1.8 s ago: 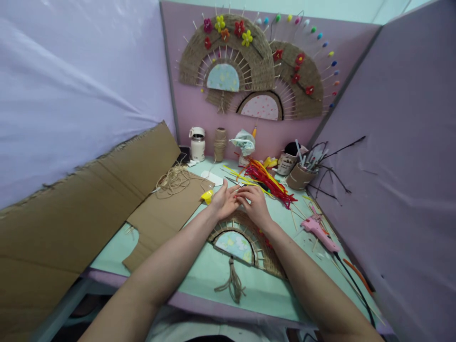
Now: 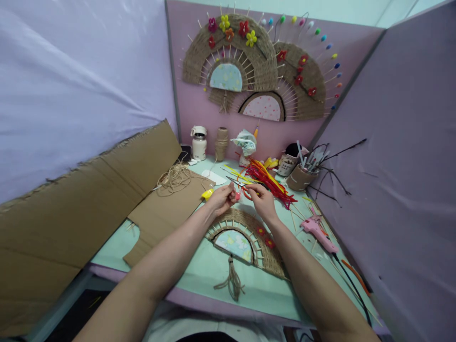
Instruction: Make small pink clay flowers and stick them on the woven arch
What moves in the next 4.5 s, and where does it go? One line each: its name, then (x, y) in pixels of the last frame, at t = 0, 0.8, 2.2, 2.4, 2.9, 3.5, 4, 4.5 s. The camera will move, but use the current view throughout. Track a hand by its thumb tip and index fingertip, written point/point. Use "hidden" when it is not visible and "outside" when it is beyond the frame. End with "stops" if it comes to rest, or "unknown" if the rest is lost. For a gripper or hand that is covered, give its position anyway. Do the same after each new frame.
left hand: (235, 181)/(234, 191) (239, 201)/(246, 188) (254, 198)/(248, 204) (254, 201)/(248, 206) (238, 184)/(232, 182) (230, 179)/(230, 187) (234, 189)/(235, 186) (234, 193)/(236, 190)
right hand: (250, 188)/(245, 188) (257, 193)/(251, 192) (252, 202)/(249, 203) (253, 202)/(252, 203) (252, 193)/(250, 194) (241, 194)/(238, 197) (244, 194)/(238, 195) (245, 195)/(240, 194)

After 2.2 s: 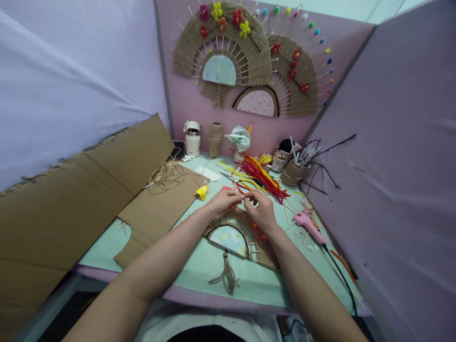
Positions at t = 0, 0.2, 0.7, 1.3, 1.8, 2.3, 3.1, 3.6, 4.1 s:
left hand: (248, 194)/(242, 200) (248, 197)/(242, 201) (232, 180)/(227, 178) (224, 175)/(224, 183) (228, 185)/(229, 182) (229, 189)/(230, 186) (233, 187)/(234, 185) (223, 180)/(238, 180) (208, 177)/(229, 174)
right hand: (246, 198)/(243, 199) (247, 198)/(246, 199) (246, 189)/(244, 190) (235, 190)/(232, 194) (238, 190)/(233, 191) (239, 191)/(235, 190) (244, 191)/(237, 188) (251, 191)/(245, 186) (231, 209)/(226, 189)

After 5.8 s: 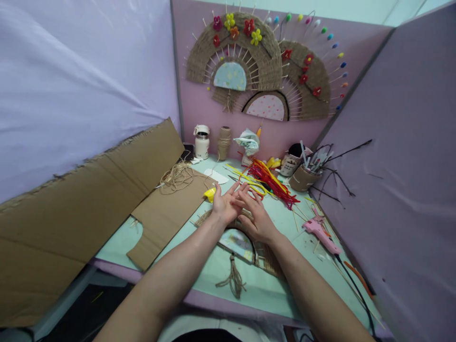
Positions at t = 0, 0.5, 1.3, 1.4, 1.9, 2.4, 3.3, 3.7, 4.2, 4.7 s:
left hand: (219, 181)/(240, 180) (219, 181)/(240, 180) (219, 182)/(240, 181) (220, 181)/(241, 180) (222, 183)/(243, 183) (226, 184)/(248, 185) (211, 177)/(228, 176) stops
right hand: (238, 215)/(236, 193) (235, 215)/(234, 193) (234, 218)/(233, 193) (233, 219)/(231, 196) (246, 203)/(246, 188) (242, 206)/(241, 194) (259, 213)/(257, 205) (256, 214)/(254, 206) (253, 213)/(251, 205) (252, 214)/(250, 204)

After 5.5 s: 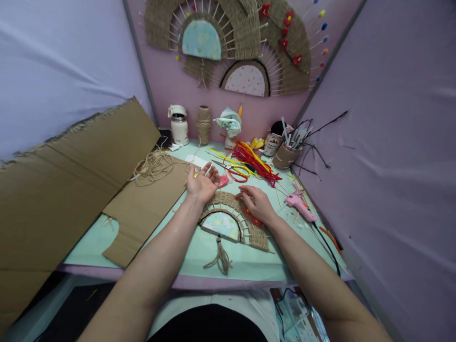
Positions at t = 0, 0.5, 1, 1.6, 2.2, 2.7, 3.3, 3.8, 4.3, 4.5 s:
pink clay in plastic wrap: (224, 181) (224, 181) (224, 181) (224, 179) (235, 182) (236, 184) (237, 184) (241, 187) stops
left hand: (192, 164)/(209, 163) (191, 164)/(209, 162) (191, 164)/(208, 163) (227, 186)/(223, 180) (233, 191)/(240, 178) (232, 188)/(240, 181) (233, 187)/(239, 182) (235, 189)/(243, 184) stops
right hand: (242, 194)/(238, 189) (239, 198)/(234, 193) (239, 198)/(233, 195) (245, 191)/(240, 190) (257, 185)/(253, 181) (252, 188)/(249, 185) (254, 188)/(253, 189) (250, 189)/(244, 185) (250, 189)/(247, 187) (249, 191)/(247, 190)

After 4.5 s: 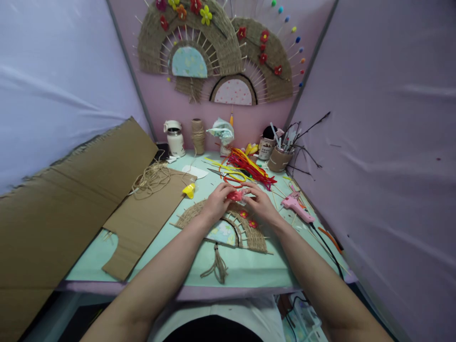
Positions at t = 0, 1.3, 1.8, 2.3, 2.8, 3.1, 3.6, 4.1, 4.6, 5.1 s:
pink clay in plastic wrap: (237, 195) (211, 187) stops
small pinch of pink clay: hidden hidden (219, 177) (221, 185) (220, 186) (227, 185) hidden hidden hidden hidden
left hand: (232, 196)/(238, 192) (234, 191)/(233, 182) (218, 179)/(219, 176) (219, 178)/(222, 185) (218, 177)/(221, 186) (228, 186)/(226, 184) (229, 185)/(226, 180) (201, 178)/(225, 178) (197, 176)/(222, 177) (198, 175)/(224, 176)
right hand: (242, 197)/(240, 196) (238, 189)/(231, 185) (235, 187)/(231, 184) (236, 188)/(231, 187) (237, 187)/(231, 187) (234, 187)/(231, 186) (227, 192)/(225, 188) (222, 197)/(215, 196) (220, 202)/(214, 188) (219, 204)/(213, 191)

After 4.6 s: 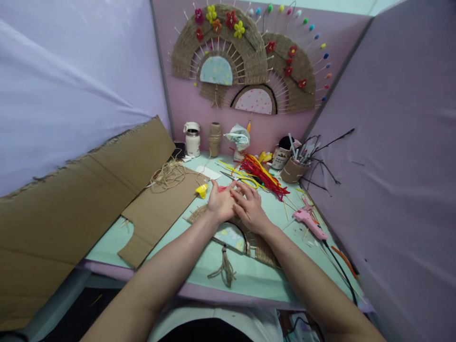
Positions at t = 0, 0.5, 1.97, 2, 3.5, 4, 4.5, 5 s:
left hand: (213, 177)/(238, 181) (214, 176)/(239, 180) (243, 193)/(240, 188) (243, 193)/(239, 188) (238, 207)/(245, 187) (238, 207)/(245, 188) (235, 206)/(241, 204) (237, 209)/(243, 207)
right hand: (233, 205)/(228, 191) (232, 206)/(227, 194) (241, 196)/(240, 194) (241, 196)/(239, 194) (250, 191)/(248, 192) stops

